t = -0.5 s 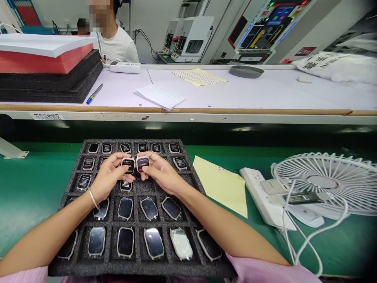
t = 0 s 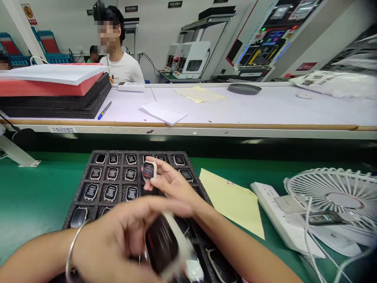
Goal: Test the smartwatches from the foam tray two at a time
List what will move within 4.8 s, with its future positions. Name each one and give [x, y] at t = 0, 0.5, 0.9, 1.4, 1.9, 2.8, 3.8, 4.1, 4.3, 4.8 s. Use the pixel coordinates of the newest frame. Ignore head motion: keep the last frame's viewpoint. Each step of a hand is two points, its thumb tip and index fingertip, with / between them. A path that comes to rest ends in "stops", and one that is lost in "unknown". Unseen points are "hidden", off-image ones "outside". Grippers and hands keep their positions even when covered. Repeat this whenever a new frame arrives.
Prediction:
silver-cased smartwatch: [167, 245] [141, 221] [131, 173] [132, 174] [135, 175] [137, 173] [136, 173] [136, 174] [135, 174] [139, 177]
silver-cased smartwatch: [150, 170] [194, 253] [151, 173] [152, 174] [151, 173] [152, 173] [151, 173] [152, 174] [151, 174] [154, 176]
left hand: outside/[190, 204] [149, 244]/[152, 177] [141, 181]/[133, 167] [144, 182]/[135, 165] [141, 183]/[137, 168] [139, 183]/[136, 163] [140, 182]/[136, 164] [141, 182]/[136, 165] [141, 180]/[136, 165] [140, 179]/[138, 169]
right hand: [149, 181]/[146, 159] outside/[176, 238] [150, 176]/[149, 166] [153, 172]/[149, 165] [152, 182]/[150, 167] [153, 182]/[149, 165] [154, 184]/[148, 166] [153, 184]/[148, 166] [150, 182]/[147, 166] [150, 178]/[149, 168]

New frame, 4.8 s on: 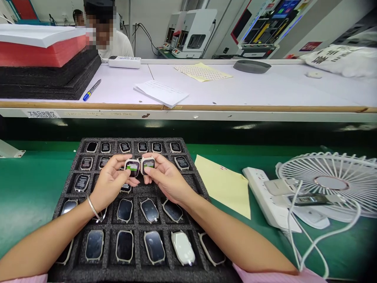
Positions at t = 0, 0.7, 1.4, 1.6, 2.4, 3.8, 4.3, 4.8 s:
silver-cased smartwatch: [132, 167] [132, 167] [130, 166] [129, 165] outside hidden [129, 146] [131, 152]
silver-cased smartwatch: [148, 166] [147, 166] [145, 164] [145, 164] hidden hidden [151, 147] [150, 152]
right hand: [144, 168]/[143, 157] [143, 173]/[142, 157] [145, 170]/[141, 155] [149, 161]/[141, 153] unknown

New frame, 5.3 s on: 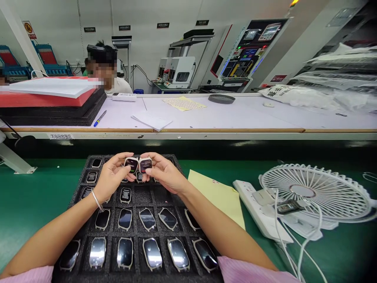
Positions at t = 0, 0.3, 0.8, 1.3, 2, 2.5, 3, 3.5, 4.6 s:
silver-cased smartwatch: [131, 164] [131, 165] [129, 169] [127, 172] [126, 171] [127, 171] [127, 172] [127, 172] [129, 176]
silver-cased smartwatch: [145, 165] [145, 165] [143, 170] [146, 170] [146, 169] [146, 170] [145, 170] [144, 171] [145, 174]
left hand: [132, 166]/[133, 155] [133, 166]/[132, 156] [131, 171]/[129, 159] [129, 172]/[127, 164] [125, 167]/[125, 163] [126, 169]/[126, 164] [131, 178]/[127, 164] [133, 177]/[128, 165] [131, 177]/[129, 169]
right hand: [145, 170]/[141, 158] [145, 171]/[140, 158] [142, 172]/[140, 163] [146, 166]/[143, 163] [147, 167]/[143, 162] [147, 177]/[143, 164] [146, 178]/[142, 163] [144, 177]/[141, 163] [144, 175]/[141, 168]

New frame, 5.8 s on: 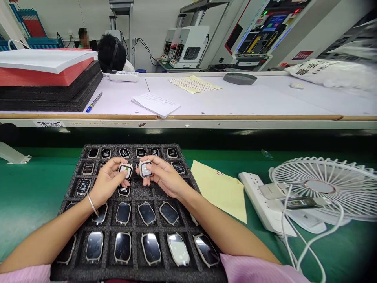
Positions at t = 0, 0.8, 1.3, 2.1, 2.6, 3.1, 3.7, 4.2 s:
left hand: [130, 171]/[126, 163] [131, 173]/[127, 160] [131, 170]/[126, 164] [130, 171]/[125, 158] [129, 171]/[125, 159] [128, 170]/[126, 158] [126, 164]/[125, 161] [126, 171]/[124, 155]
right hand: [145, 165]/[141, 161] [143, 173]/[141, 158] [146, 163]/[140, 159] [143, 173]/[140, 156] [144, 170]/[141, 158] [145, 167]/[143, 159] stops

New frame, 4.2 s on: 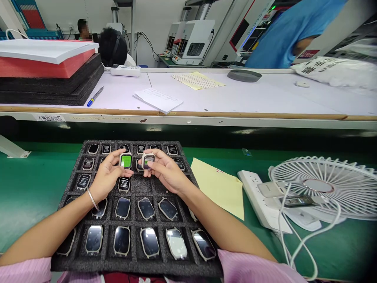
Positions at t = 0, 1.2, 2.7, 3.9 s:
silver-cased smartwatch: [126, 160] [120, 164] [145, 183] [145, 183]
silver-cased smartwatch: [148, 161] [154, 158] [161, 185] [161, 185]
silver-cased smartwatch: hidden hidden [71, 206] [125, 147]
silver-cased smartwatch: [99, 208] [99, 208] [99, 208] [139, 149]
left hand: [126, 167]/[125, 150] [130, 168]/[124, 157] [77, 204]/[67, 206] [133, 151]/[131, 140]
right hand: [146, 162]/[144, 154] [153, 169]/[151, 147] [110, 218]/[113, 207] [140, 151]/[136, 143]

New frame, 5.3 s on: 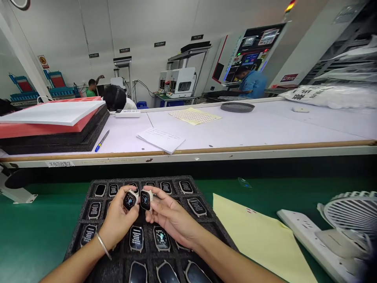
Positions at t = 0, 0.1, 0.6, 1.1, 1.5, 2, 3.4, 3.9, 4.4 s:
silver-cased smartwatch: [146, 200] [147, 201] [150, 195] [150, 193] [149, 196] [145, 203] stops

